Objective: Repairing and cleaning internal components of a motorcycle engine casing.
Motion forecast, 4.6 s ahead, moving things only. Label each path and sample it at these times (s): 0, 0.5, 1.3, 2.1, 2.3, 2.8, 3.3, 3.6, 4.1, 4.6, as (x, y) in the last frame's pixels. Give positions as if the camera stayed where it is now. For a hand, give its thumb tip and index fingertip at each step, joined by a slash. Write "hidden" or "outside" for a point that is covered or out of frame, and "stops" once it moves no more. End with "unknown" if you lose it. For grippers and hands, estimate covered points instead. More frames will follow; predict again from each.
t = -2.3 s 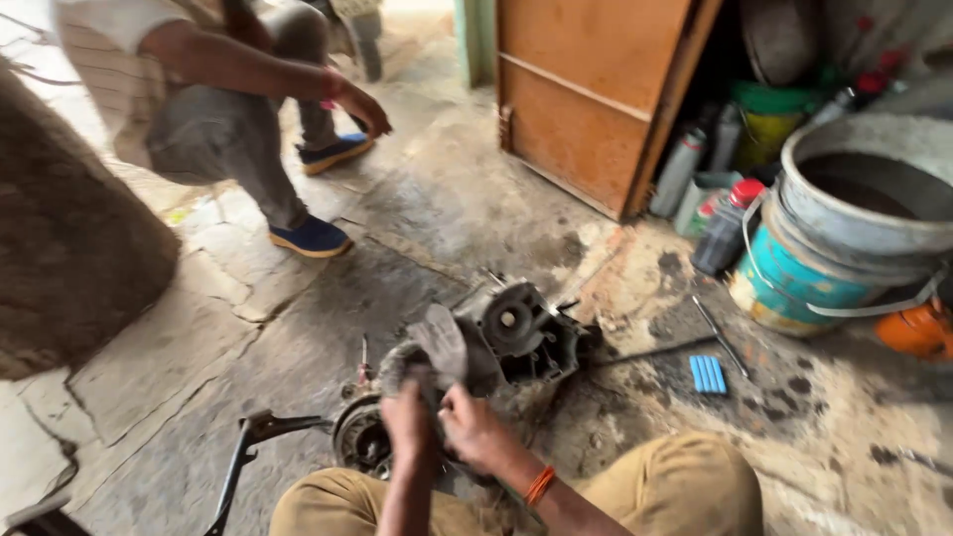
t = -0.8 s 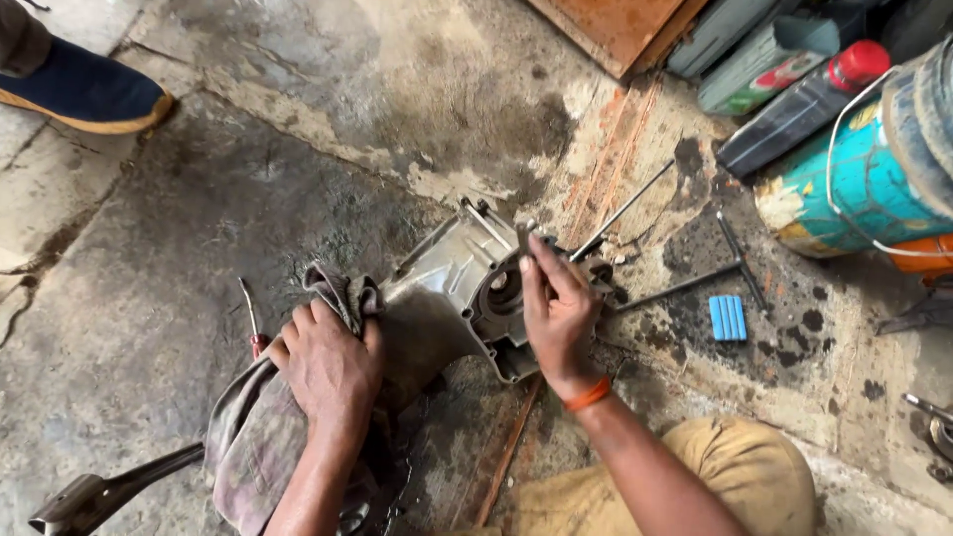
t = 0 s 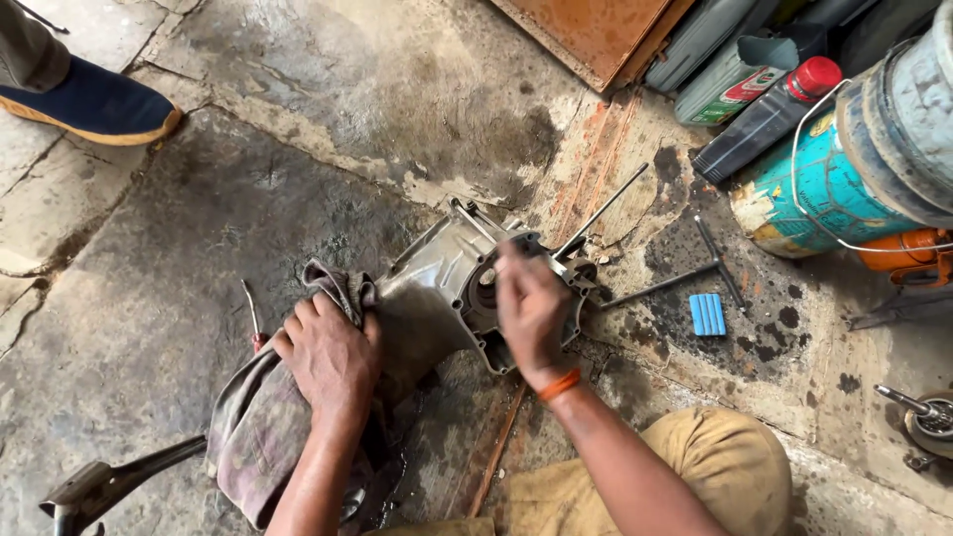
green and black hacksaw blade: (520, 320) (517, 347) hidden hidden (519, 364) hidden hidden hidden hidden hidden
right hand: (505, 264)/(507, 241) (495, 269)/(491, 250) (501, 265)/(504, 243) (501, 261)/(498, 269) (501, 266)/(503, 243) (498, 267)/(493, 272) (502, 270)/(501, 245) (490, 271)/(492, 245) (487, 265)/(487, 242) (487, 275)/(484, 251)

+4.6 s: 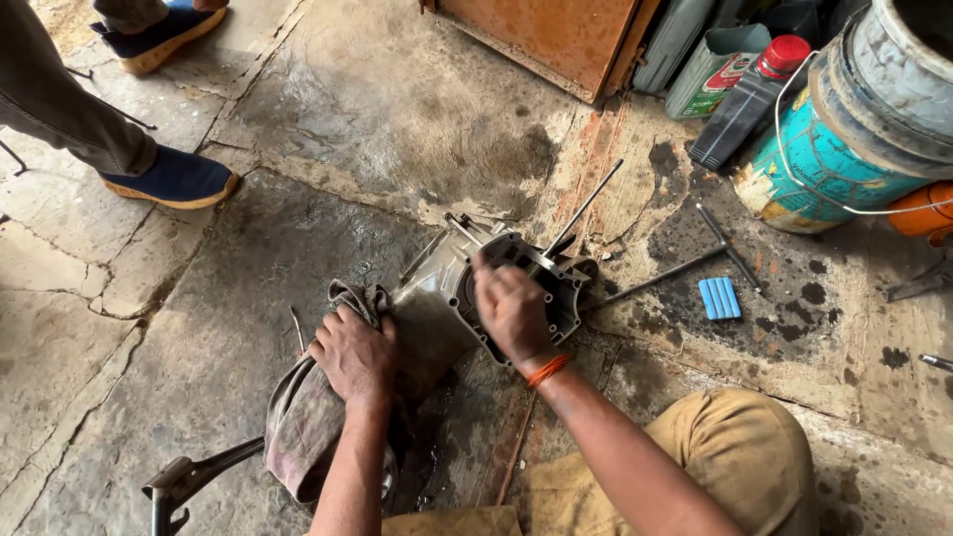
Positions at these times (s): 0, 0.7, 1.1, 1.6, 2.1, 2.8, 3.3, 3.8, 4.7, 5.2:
green and black hacksaw blade: hidden hidden hidden hidden (537, 306) (656, 197) (639, 202) (637, 213) (656, 233) (661, 256)
right hand: (480, 277)/(475, 256) (483, 267)/(479, 250) (478, 271)/(475, 249) (481, 286)/(477, 274) (560, 255)/(558, 231) (503, 251)/(503, 238) (495, 250)/(497, 249) stops

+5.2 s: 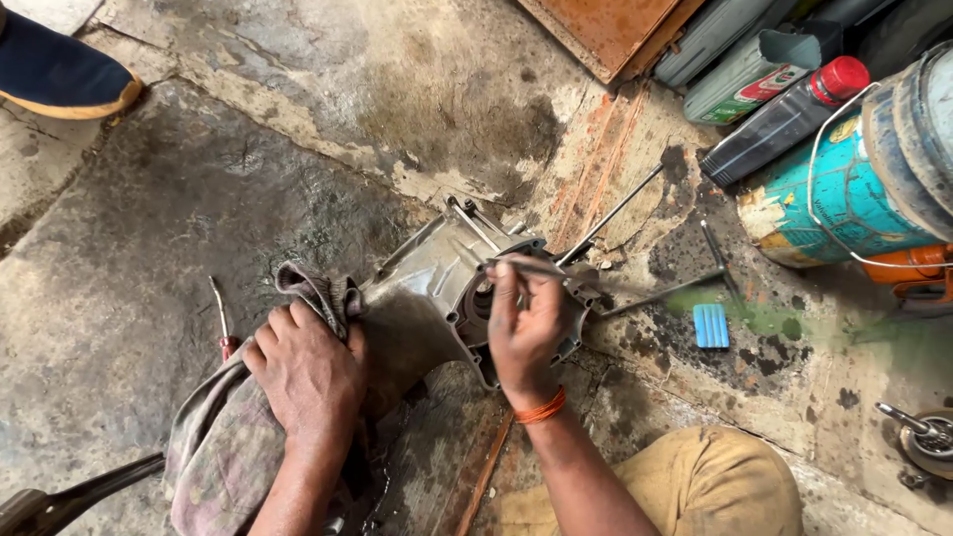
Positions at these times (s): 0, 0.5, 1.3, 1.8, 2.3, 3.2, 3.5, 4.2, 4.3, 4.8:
green and black hacksaw blade: (715, 310) (708, 279) (708, 237) (716, 248) (706, 237) (699, 211) (721, 248) (709, 219) (702, 212) (716, 236)

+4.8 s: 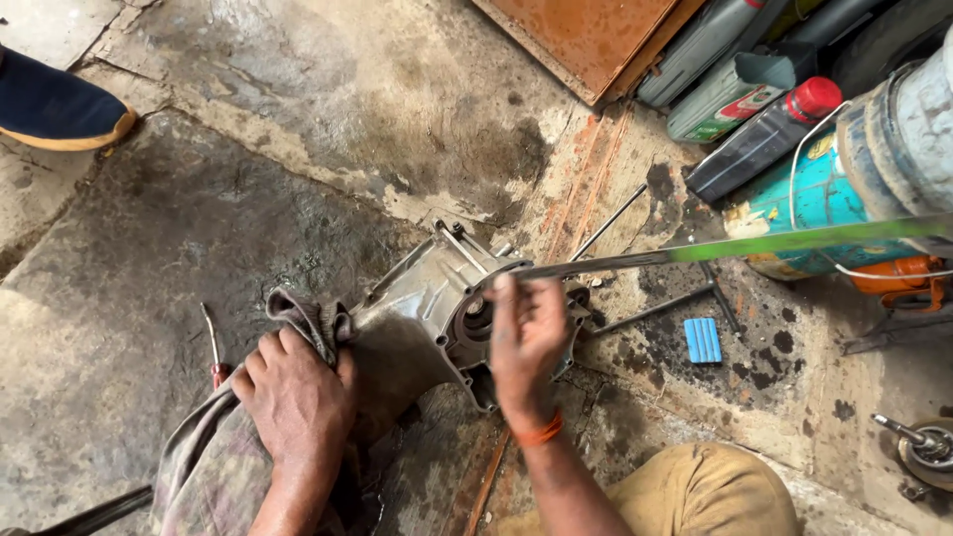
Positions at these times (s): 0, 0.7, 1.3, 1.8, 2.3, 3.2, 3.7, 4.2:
green and black hacksaw blade: (700, 250) (739, 308) (526, 367) (510, 356) hidden hidden hidden hidden
right hand: (505, 279)/(505, 281) (580, 260)/(579, 254) (584, 293)/(575, 276) (518, 283)/(531, 248) (477, 295)/(476, 283) (465, 310)/(455, 301) (461, 304)/(469, 310) (464, 298)/(471, 296)

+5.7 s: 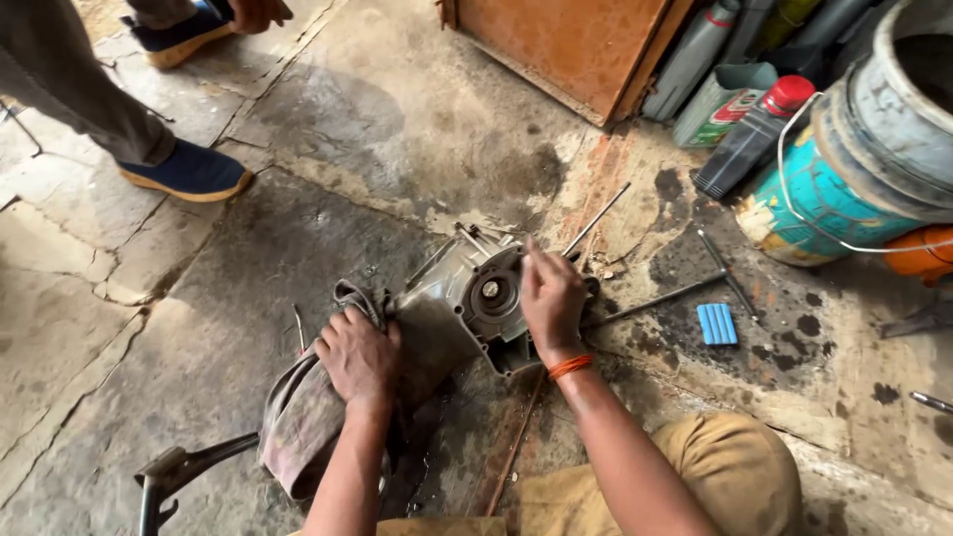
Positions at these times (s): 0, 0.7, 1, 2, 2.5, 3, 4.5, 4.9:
grey cloth rag: (304, 417) (300, 412) (298, 415) (316, 413) (343, 412) (380, 367) (468, 368) (441, 383)
green and black hacksaw blade: hidden hidden hidden (596, 377) (588, 360) (563, 307) (605, 346) (615, 346)
left hand: (392, 319)/(354, 320) (394, 319)/(355, 317) (395, 321)/(355, 319) (384, 326)/(380, 313) (420, 319)/(415, 317) (482, 329)/(478, 307) (488, 295)/(480, 284) (518, 325)/(526, 288)
right hand: (510, 268)/(503, 264) (489, 299)/(461, 291) (493, 297)/(466, 290) (576, 308)/(577, 288) (560, 301)/(561, 283) (559, 303)/(556, 287) (591, 277)/(589, 269) (601, 274)/(601, 259)

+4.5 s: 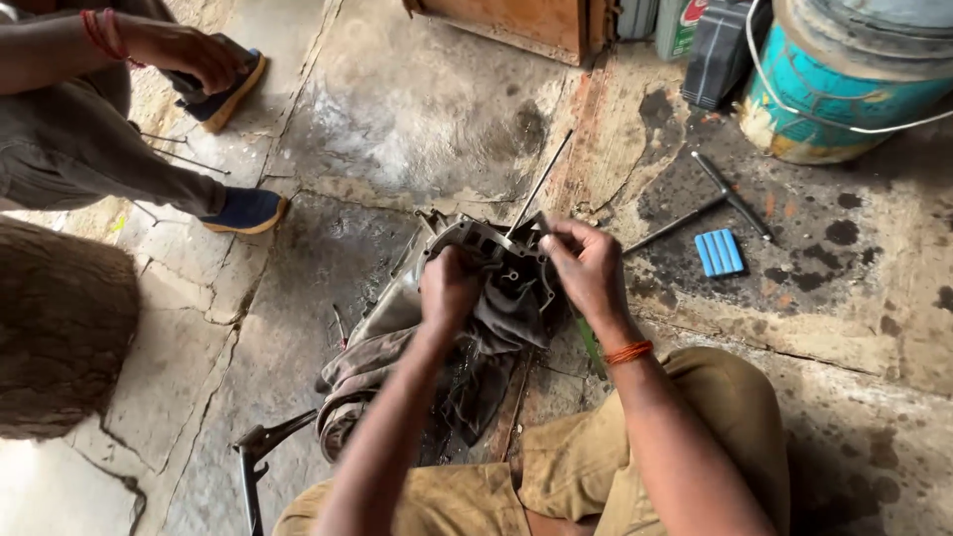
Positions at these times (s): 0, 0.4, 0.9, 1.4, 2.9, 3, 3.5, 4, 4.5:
grey cloth rag: (469, 342) (424, 360) (413, 359) (452, 352) (603, 514) (612, 513) (500, 473) (494, 393) (513, 362)
green and black hacksaw blade: (573, 305) (577, 304) (580, 309) (580, 292) (586, 301) (586, 302) (588, 307) (587, 313) (586, 285)
metal engine casing: (410, 305) (410, 305) (410, 305) (410, 305) (410, 305) (410, 305) (414, 326) (412, 320) (410, 319)
left hand: (477, 273)/(470, 263) (494, 297)/(492, 262) (464, 317)/(462, 321) (447, 349)/(450, 341) (545, 435)/(524, 469) (577, 434)/(558, 448) (507, 370)/(493, 318) (499, 338)/(491, 331) (513, 309)/(479, 307)
right hand: (546, 240)/(546, 232) (548, 236)/(550, 220) (565, 235)/(563, 231) (570, 230)/(568, 221) (574, 235)/(572, 228) (574, 236)/(571, 230) (570, 239)/(569, 234) (571, 245)/(570, 239) (574, 230)/(573, 224)

